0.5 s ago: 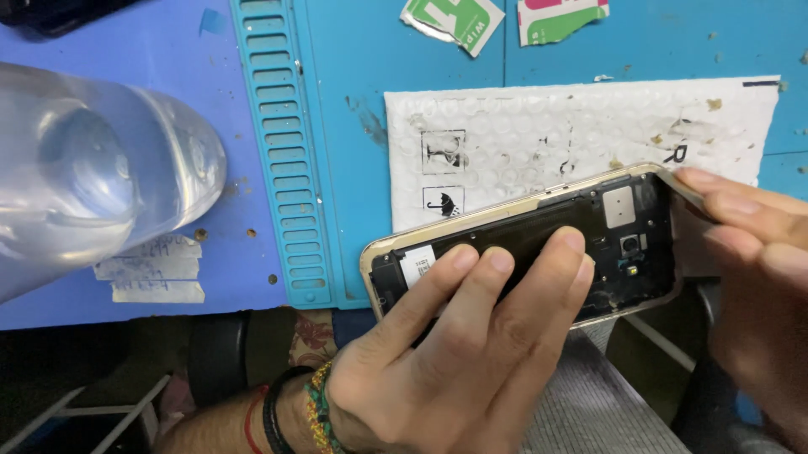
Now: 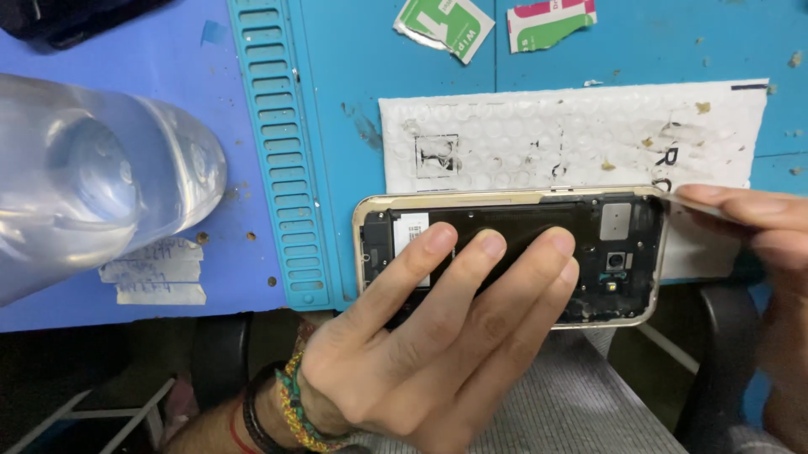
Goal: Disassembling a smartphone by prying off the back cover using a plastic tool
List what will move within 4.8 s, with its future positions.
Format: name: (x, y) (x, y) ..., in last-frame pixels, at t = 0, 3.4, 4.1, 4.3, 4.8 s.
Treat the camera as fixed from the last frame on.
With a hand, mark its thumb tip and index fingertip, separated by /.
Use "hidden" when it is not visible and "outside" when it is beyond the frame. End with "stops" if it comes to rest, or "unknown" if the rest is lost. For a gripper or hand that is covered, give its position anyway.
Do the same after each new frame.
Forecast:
thin flat gray pry tool: (707, 209) (774, 215) (741, 217) (722, 214) (717, 212)
left hand: (540, 316)/(565, 265) (543, 298)/(576, 255) (513, 304)/(573, 255) (520, 327)/(570, 260) (531, 312)/(570, 259)
right hand: (786, 226)/(738, 207) outside/(787, 202) outside/(761, 207) (755, 213)/(739, 194) (801, 222)/(741, 201)

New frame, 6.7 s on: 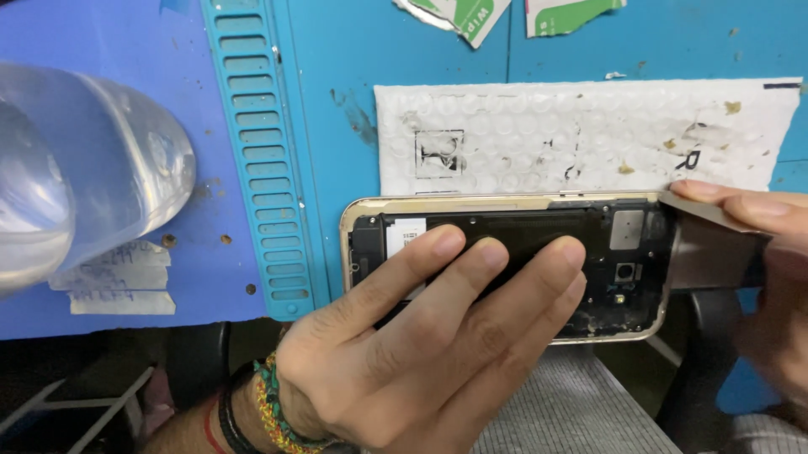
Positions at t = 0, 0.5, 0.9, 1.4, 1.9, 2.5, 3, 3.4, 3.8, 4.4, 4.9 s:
thin flat gray pry tool: (713, 214) (709, 210) (719, 226) (705, 214) (728, 206) (712, 208) (711, 207) (699, 202) (715, 202) (695, 206) (689, 207)
left hand: (544, 349)/(577, 280) (545, 347)/(575, 281) (537, 356)/(574, 282) (535, 350)/(579, 280) (525, 347)/(575, 278) (531, 345)/(575, 283) (531, 348)/(569, 281) (537, 336)/(566, 282) (531, 345)/(571, 281) (537, 341)/(576, 279) (540, 345)/(574, 280)
right hand: (669, 308)/(739, 208) (707, 292)/(738, 204) (669, 317)/(748, 226) (726, 270)/(745, 221) (784, 224)/(729, 184) (772, 218)/(731, 193) (758, 224)/(725, 189) (738, 236)/(715, 185) (793, 207)/(729, 187) (774, 205)/(708, 191) (789, 226)/(714, 204)

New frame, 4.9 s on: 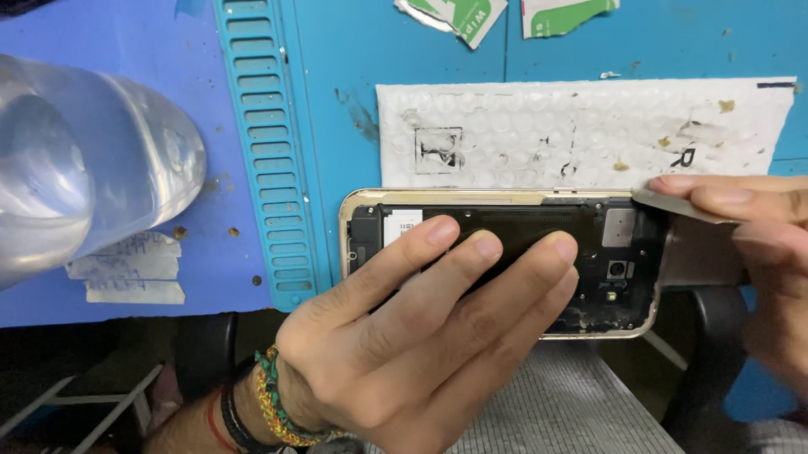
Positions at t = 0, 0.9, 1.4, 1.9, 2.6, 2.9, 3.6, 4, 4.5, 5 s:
gold-framed smartphone with exposed black interior: (504, 264) (498, 267) (492, 234) (511, 224) stops
thin flat gray pry tool: (684, 208) (695, 207) (705, 228) (692, 237) (683, 233) (694, 238) (701, 238) (685, 232) (699, 234) (696, 231)
left hand: (531, 333)/(566, 274) (520, 337)/(560, 276) (531, 298)/(555, 261) (570, 273)/(563, 246) (559, 277)/(565, 232) (559, 276)/(565, 235) (556, 278)/(563, 237) (558, 276)/(564, 236) (555, 273)/(562, 233) (557, 267)/(563, 233)
right hand: (781, 226)/(709, 205) (776, 223)/(712, 202) (781, 301)/(736, 221) (754, 251)/(712, 231) (756, 245)/(707, 229) (761, 253)/(717, 234) (773, 264)/(734, 232) (765, 249)/(725, 232) (781, 254)/(734, 229) (774, 248)/(724, 229)

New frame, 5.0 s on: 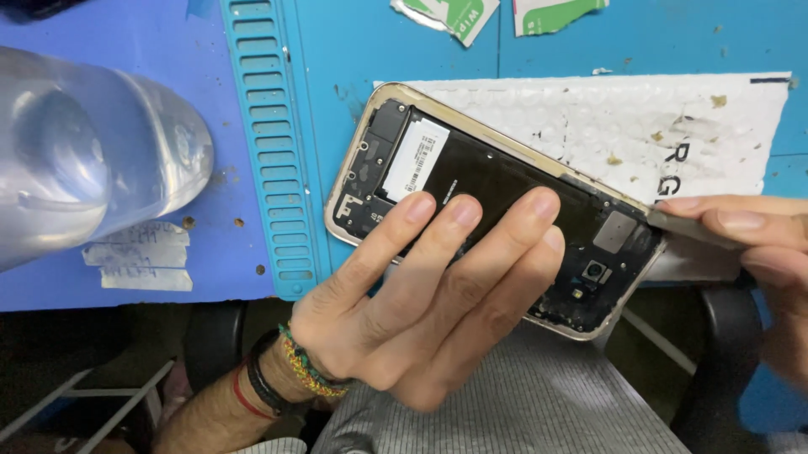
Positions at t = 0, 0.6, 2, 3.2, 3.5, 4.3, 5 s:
thin flat gray pry tool: (694, 230) (695, 233) (695, 227) (676, 214) (667, 213) (668, 223) (665, 222)
right hand: (773, 246)/(723, 227) (769, 255)/(734, 228) (761, 243)/(718, 219) (747, 245)/(711, 213) (741, 236)/(702, 207) (723, 246)/(706, 219) (720, 254)/(701, 224)

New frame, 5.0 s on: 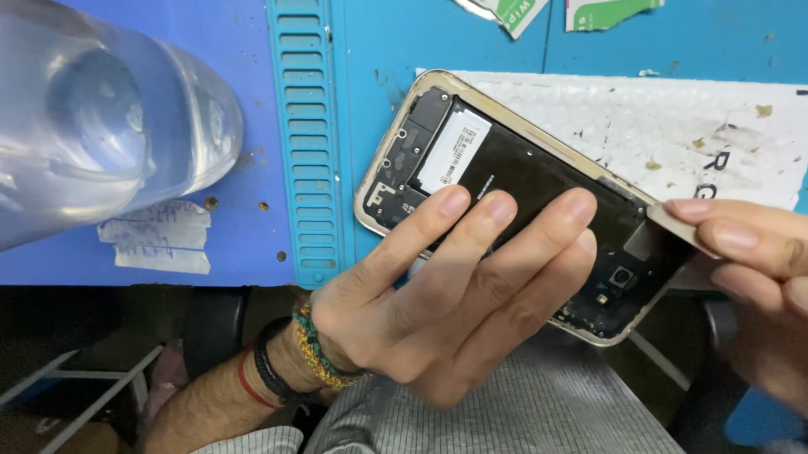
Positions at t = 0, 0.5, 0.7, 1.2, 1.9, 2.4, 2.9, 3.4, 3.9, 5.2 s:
thin flat gray pry tool: (686, 231) (683, 211) (764, 225) (721, 248) (728, 245) (674, 224) (696, 219) (689, 222) (699, 221) (682, 221)
right hand: (739, 266)/(722, 235) (749, 258)/(716, 219) (773, 281)/(746, 242) (789, 280)/(759, 244) (778, 304)/(758, 243) (758, 258)/(724, 238) (772, 259)/(739, 224) (780, 255)/(731, 229) (779, 246)/(734, 226) (759, 256)/(719, 238)

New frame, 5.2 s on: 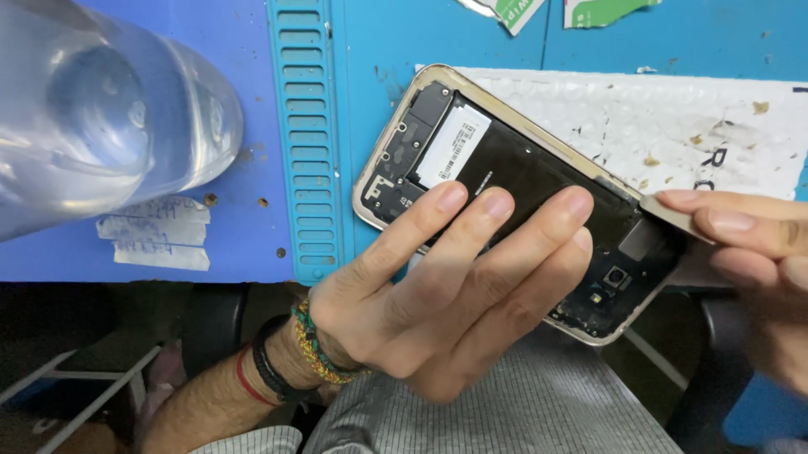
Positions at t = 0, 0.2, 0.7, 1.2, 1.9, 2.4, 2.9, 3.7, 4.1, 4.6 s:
thin flat gray pry tool: (678, 221) (682, 221) (684, 235) (693, 233) (693, 235) (691, 232) (692, 227) (662, 214) (681, 222) (692, 231)
right hand: (754, 256)/(715, 237) (749, 252)/(725, 234) (748, 267)/(716, 238) (769, 253)/(718, 233) (796, 254)/(723, 236) (782, 254)/(717, 238) (738, 238)/(701, 228) (754, 241)/(700, 221) (756, 254)/(711, 229) (753, 241)/(712, 227)

